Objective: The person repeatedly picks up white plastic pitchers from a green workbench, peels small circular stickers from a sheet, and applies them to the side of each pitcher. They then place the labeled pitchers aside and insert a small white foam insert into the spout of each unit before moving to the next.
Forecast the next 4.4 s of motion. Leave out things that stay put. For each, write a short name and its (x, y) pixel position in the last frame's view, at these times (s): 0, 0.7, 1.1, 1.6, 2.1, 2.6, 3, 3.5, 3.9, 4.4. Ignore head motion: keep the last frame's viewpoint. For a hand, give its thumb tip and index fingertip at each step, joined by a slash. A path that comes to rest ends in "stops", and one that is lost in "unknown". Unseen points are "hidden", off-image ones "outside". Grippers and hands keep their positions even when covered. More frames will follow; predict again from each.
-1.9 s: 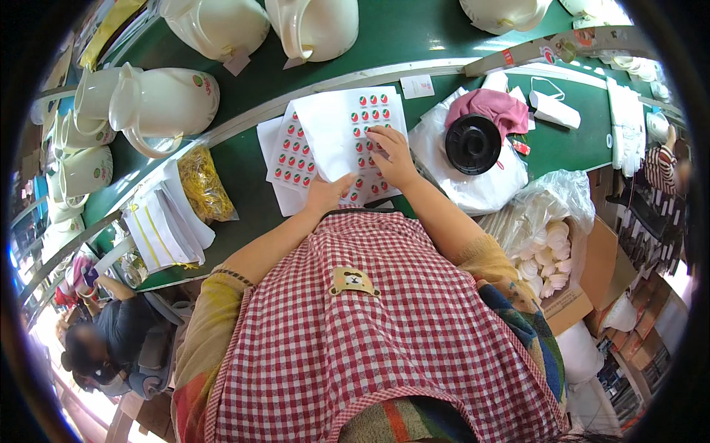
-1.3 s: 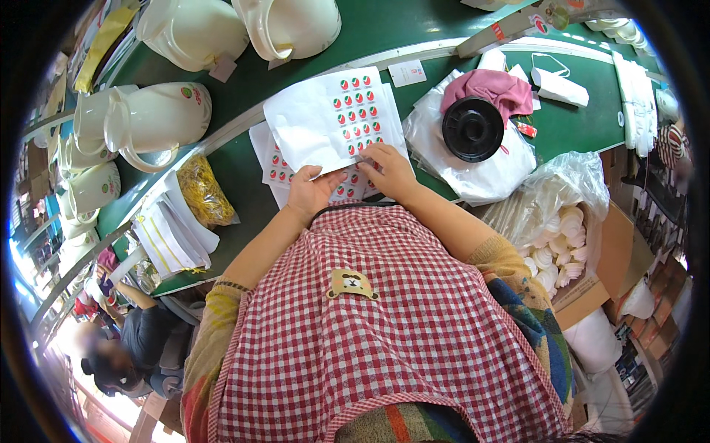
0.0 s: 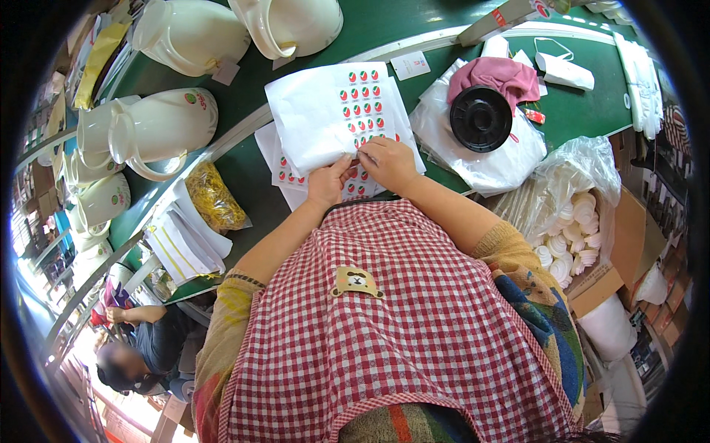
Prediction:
white sticker sheet: (331, 116) (332, 117) (336, 117) (339, 116) (336, 117) (335, 118) (338, 121) (348, 117) stops
white plastic pitcher: (293, 22) (293, 22) (293, 22) (293, 22) (293, 22) (293, 22) (293, 22) (293, 22) (318, 3) (323, 17)
small red and green sticker: hidden hidden hidden hidden hidden hidden (358, 138) (397, 96) (401, 43) (347, 51)
left hand: (345, 156)/(350, 150) (345, 157)/(351, 152) (347, 157)/(351, 151) (349, 155)/(353, 151) (347, 156)/(350, 151) (349, 160)/(349, 150) (347, 164)/(348, 158) (271, 43)/(267, 36) outside outside
right hand: (359, 157)/(364, 154) (358, 157)/(363, 155) (361, 155)/(364, 156) (361, 155)/(363, 155) (360, 159)/(361, 152) (357, 158)/(362, 156) (365, 142)/(365, 142) (405, 100)/(402, 102) (406, 56)/(405, 50) (360, 62)/(357, 53)

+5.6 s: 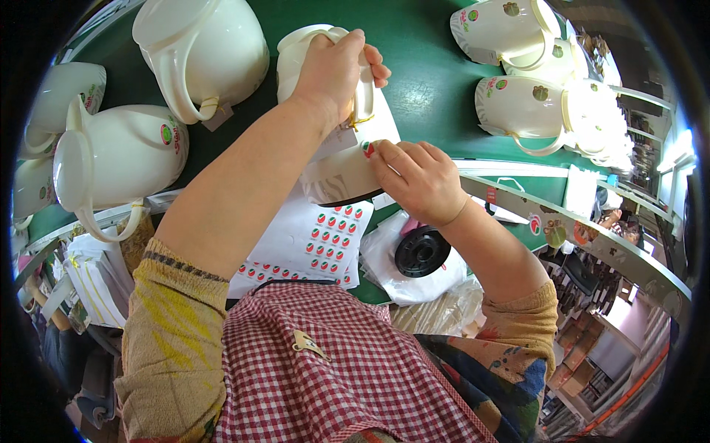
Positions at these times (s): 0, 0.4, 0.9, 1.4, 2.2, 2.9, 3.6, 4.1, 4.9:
white sticker sheet: (316, 235) (316, 235) (316, 235) (316, 235) (306, 221) stops
white plastic pitcher: (338, 122) (338, 119) (431, 26) hidden hidden hidden hidden (457, 32) (457, 32)
white plastic pitcher: (205, 53) (205, 53) (205, 53) (205, 53) (205, 53) (205, 53) (205, 53) (238, 41) (319, 82)
small red and green sticker: (367, 148) (406, 112) (445, 79) hidden hidden hidden hidden hidden hidden
small red and green sticker: hidden hidden hidden hidden hidden (313, 250) (348, 232) (340, 227) (379, 124)
left hand: (364, 32)/(367, 45) (362, 32)/(363, 44) (484, 41)/(483, 35) (457, 54)/(446, 33) (296, 243)/(295, 234) (303, 250)/(303, 247) (289, 269)/(290, 258) (251, 28)/(258, 36) outside/(359, 9)
right hand: (387, 175)/(380, 160) (359, 195)/(367, 143) (403, 247)/(401, 235) (367, 271)/(369, 256) (326, 252)/(327, 237) (313, 258)/(316, 253) (354, 238)/(349, 235) (349, 228)/(344, 225) (384, 135)/(391, 126)

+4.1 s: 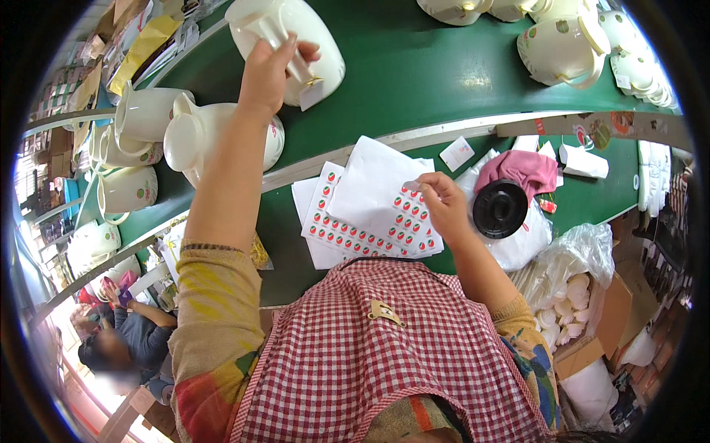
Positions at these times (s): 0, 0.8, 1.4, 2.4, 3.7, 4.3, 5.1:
white plastic pitcher: (288, 50) (365, 69) (362, 67) (400, 43) hidden hidden hidden
small red and green sticker: (412, 186) (412, 80) (384, 79) (409, 101) hidden hidden hidden
small red and green sticker: hidden hidden hidden hidden (394, 230) (399, 234) (444, 204)
left hand: (292, 37)/(301, 42) (359, 0)/(370, 4) (348, 0)/(362, 3) (441, 42)/(442, 27) (369, 227)/(374, 232) (387, 229)/(389, 224) (362, 242)/(361, 236)
right hand: (420, 186)/(416, 184) (420, 89)/(421, 78) (398, 94)/(391, 81) (471, 146)/(468, 134) (416, 223)/(414, 213) (397, 242)/(403, 238) (448, 213)/(446, 210)

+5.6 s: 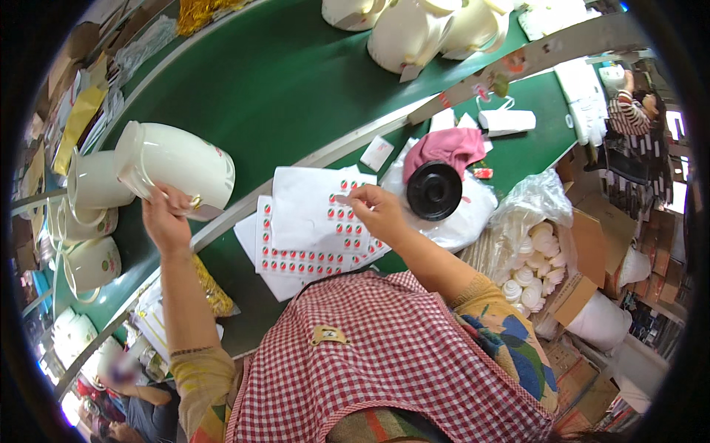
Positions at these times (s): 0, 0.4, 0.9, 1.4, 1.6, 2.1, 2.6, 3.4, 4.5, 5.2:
white plastic pitcher: (177, 169) (255, 122) (254, 118) (247, 116) (245, 116) (243, 115) (245, 115) (287, 4) (293, 6) (293, 6)
round white lid insert: hidden hidden hidden hidden hidden hidden hidden hidden (510, 271) (389, 263)
small red and green sticker: (343, 199) (315, 170) (278, 144) (275, 109) (276, 112) (276, 113) (282, 115) hidden hidden hidden
left hand: (156, 186)/(167, 188) (196, 88)/(200, 97) (208, 73)/(219, 74) (216, 66)/(224, 66) (216, 65)/(226, 65) (216, 67)/(228, 68) (216, 65)/(225, 65) (308, 20)/(302, 20) (420, 258)/(429, 235) (386, 263)/(378, 237)
right hand: (352, 201)/(350, 200) (327, 168)/(326, 167) (288, 152)/(283, 145) (290, 117)/(285, 111) (292, 120)/(285, 114) (295, 123)/(284, 116) (303, 118)/(292, 87) (400, 220)/(398, 211) (499, 275)/(512, 271) (458, 262)/(478, 256)

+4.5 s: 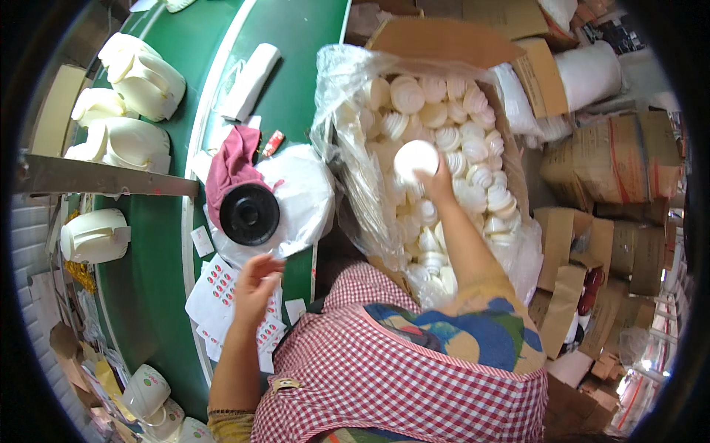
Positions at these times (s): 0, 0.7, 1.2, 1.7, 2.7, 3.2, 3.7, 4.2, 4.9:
white plastic pitcher: (146, 391) (146, 391) (146, 391) (146, 391) (146, 391) (146, 391) (146, 391) (141, 389) (186, 374)
round white lid insert: (416, 162) (262, 305) (256, 302) (241, 330) (125, 400) (126, 409) (126, 409) (126, 408) (158, 379)
round white lid insert: hidden hidden hidden (384, 165) (185, 375) (177, 425) outside stops
round white lid insert: hidden hidden hidden (390, 150) (175, 366) (161, 418) (143, 420) stops
left hand: (278, 277)/(268, 253) (264, 304)/(254, 288) (256, 303)/(245, 286) (242, 331)/(233, 314) (123, 397)/(126, 406) (178, 426)/(170, 429) (175, 442)/outside (153, 395)/(152, 398) (202, 381)/(199, 386)
right hand: (411, 177)/(423, 156) (385, 198)/(401, 170) (399, 204)/(400, 176) (404, 180)/(385, 141) (197, 371)/(168, 375) (174, 418)/(155, 427) (142, 423)/(134, 419) (134, 392)/(117, 392) (180, 353)/(149, 362)

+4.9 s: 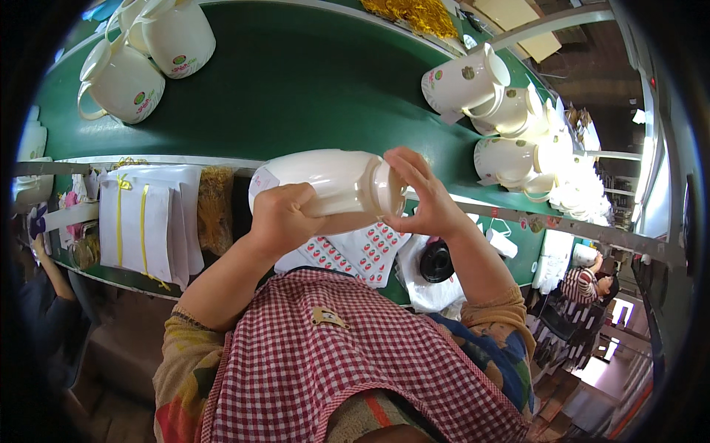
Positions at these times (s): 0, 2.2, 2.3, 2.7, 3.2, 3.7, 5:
white plastic pitcher: (322, 186) (356, 225) (358, 223) (358, 222) (409, 113) (416, 88) (416, 88)
white plastic pitcher: (177, 37) (177, 37) (177, 37) (177, 37) (177, 37) (177, 37) (329, 152)
round white lid insert: (387, 188) (421, 222) (420, 219) (424, 223) (441, 86) (440, 72) (440, 72)
round white lid insert: (155, 6) (155, 6) (155, 6) (155, 6) (155, 6) (155, 6) (391, 136)
left hand: (317, 215)/(305, 207) (309, 228)/(303, 225) (309, 230)/(303, 228) (298, 216)/(291, 220) (372, 106)/(364, 103) (319, 82)/(299, 66) (305, 135)/(307, 121)
right hand: (390, 218)/(385, 158) (363, 216)/(375, 177) (363, 208)/(378, 170) (354, 229)/(359, 195) (423, 204)/(419, 189) (391, 217)/(387, 208) (355, 198)/(393, 108)

